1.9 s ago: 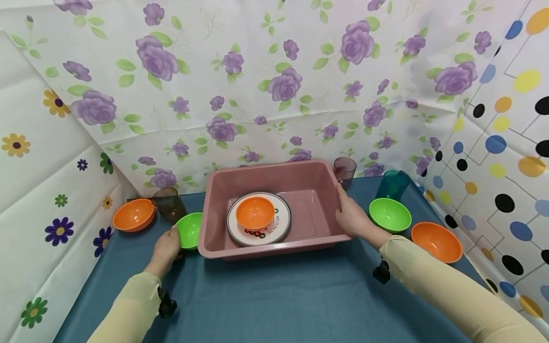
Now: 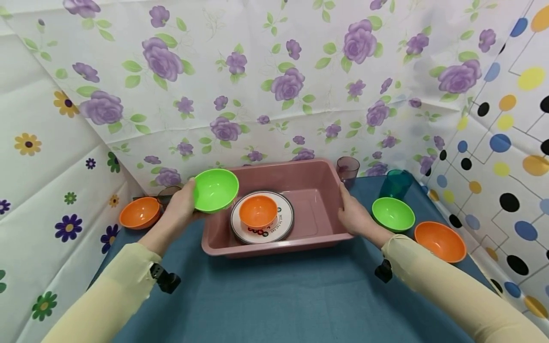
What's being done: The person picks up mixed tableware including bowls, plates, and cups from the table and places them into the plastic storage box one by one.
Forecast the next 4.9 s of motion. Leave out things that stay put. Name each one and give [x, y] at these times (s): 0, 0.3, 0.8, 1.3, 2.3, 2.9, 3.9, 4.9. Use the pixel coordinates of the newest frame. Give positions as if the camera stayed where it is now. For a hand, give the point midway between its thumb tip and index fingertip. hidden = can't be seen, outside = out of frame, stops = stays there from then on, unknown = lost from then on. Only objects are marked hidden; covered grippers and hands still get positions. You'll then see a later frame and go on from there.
green plastic bowl: [214, 191] [241, 191] [279, 195] [292, 196] [293, 196] [291, 196] [283, 187] [256, 196]
left hand: [199, 181] [224, 181] [263, 183] [275, 183] [277, 183] [260, 186] [217, 196] [215, 197]
right hand: [335, 193] [335, 193] [335, 192] [334, 191] [298, 182] [297, 184] [289, 176] [264, 187]

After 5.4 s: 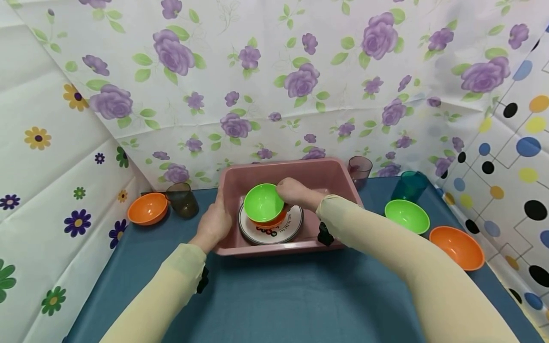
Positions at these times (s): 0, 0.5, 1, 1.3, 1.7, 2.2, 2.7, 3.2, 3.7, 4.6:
left hand: [224, 195] [224, 195] [223, 195] [224, 195] [223, 195] [224, 194] [224, 194] [223, 193] [219, 195] [130, 218]
right hand: [273, 192] [274, 192] [277, 193] [276, 193] [278, 193] [299, 183] [342, 186] [345, 190] stops

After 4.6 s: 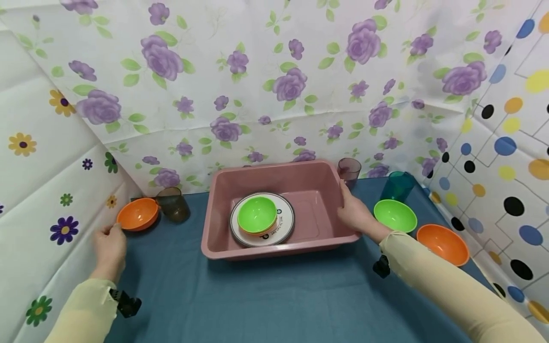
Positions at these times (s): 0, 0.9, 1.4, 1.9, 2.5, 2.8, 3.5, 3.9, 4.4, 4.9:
orange plastic bowl: [138, 214] [138, 214] [139, 216] [139, 216] [135, 221] [127, 219] [139, 192] [176, 183] [226, 188] [269, 199]
left hand: [119, 223] [125, 223] [127, 226] [128, 226] [118, 223] [113, 214] [130, 183] [163, 174] [208, 176] [253, 185]

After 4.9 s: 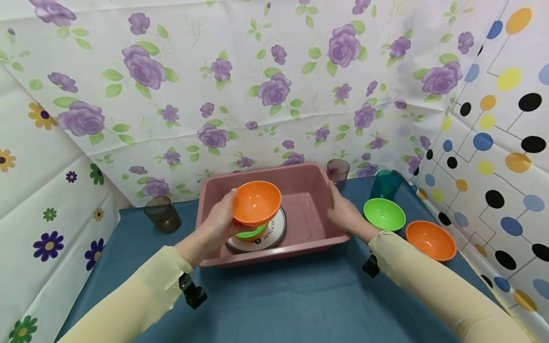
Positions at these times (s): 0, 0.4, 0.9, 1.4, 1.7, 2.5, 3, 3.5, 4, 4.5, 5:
orange plastic bowl: [256, 203] [272, 209] [272, 207] [276, 207] [274, 207] [275, 206] [272, 204] [260, 202] [252, 204] [247, 208] [247, 213]
left hand: [241, 190] [256, 194] [256, 193] [259, 193] [259, 192] [226, 190] [202, 205] [205, 203] stops
right hand: [326, 193] [325, 193] [314, 178] [281, 187] [276, 191] [277, 193] [276, 191] [269, 190] [260, 190] [256, 197] [259, 202]

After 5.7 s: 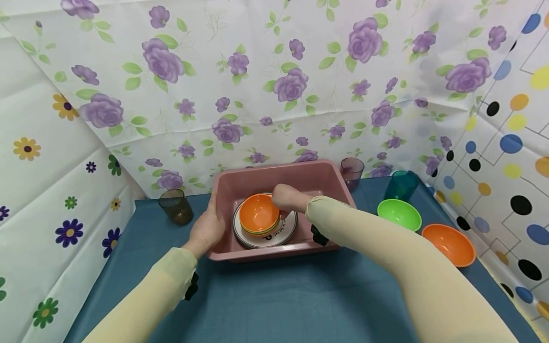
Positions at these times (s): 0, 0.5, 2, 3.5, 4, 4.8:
right hand: [272, 203] [271, 201] [378, 185] unknown

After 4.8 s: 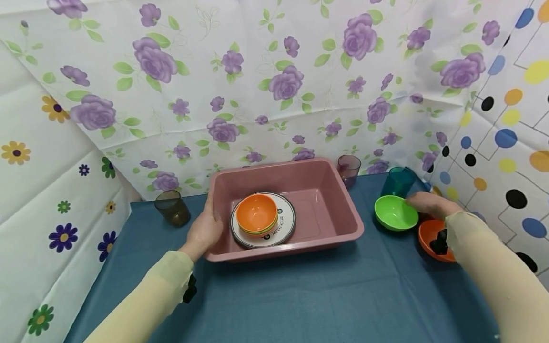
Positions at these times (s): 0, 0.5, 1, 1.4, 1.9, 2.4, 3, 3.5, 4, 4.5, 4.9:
green plastic bowl: [396, 213] [394, 210] [392, 202] [394, 192] [386, 186] [372, 181] [326, 178] [288, 188] [278, 194] [271, 199] [269, 200]
left hand: [214, 199] [213, 200] [214, 200] [214, 200] [213, 200] [213, 200] [214, 199] [214, 199] [226, 183] [257, 191] [251, 189]
right hand: [397, 202] [396, 198] [392, 193] [391, 184] [384, 178] [370, 172] [326, 167] [292, 176] [282, 180] [275, 184] [278, 181]

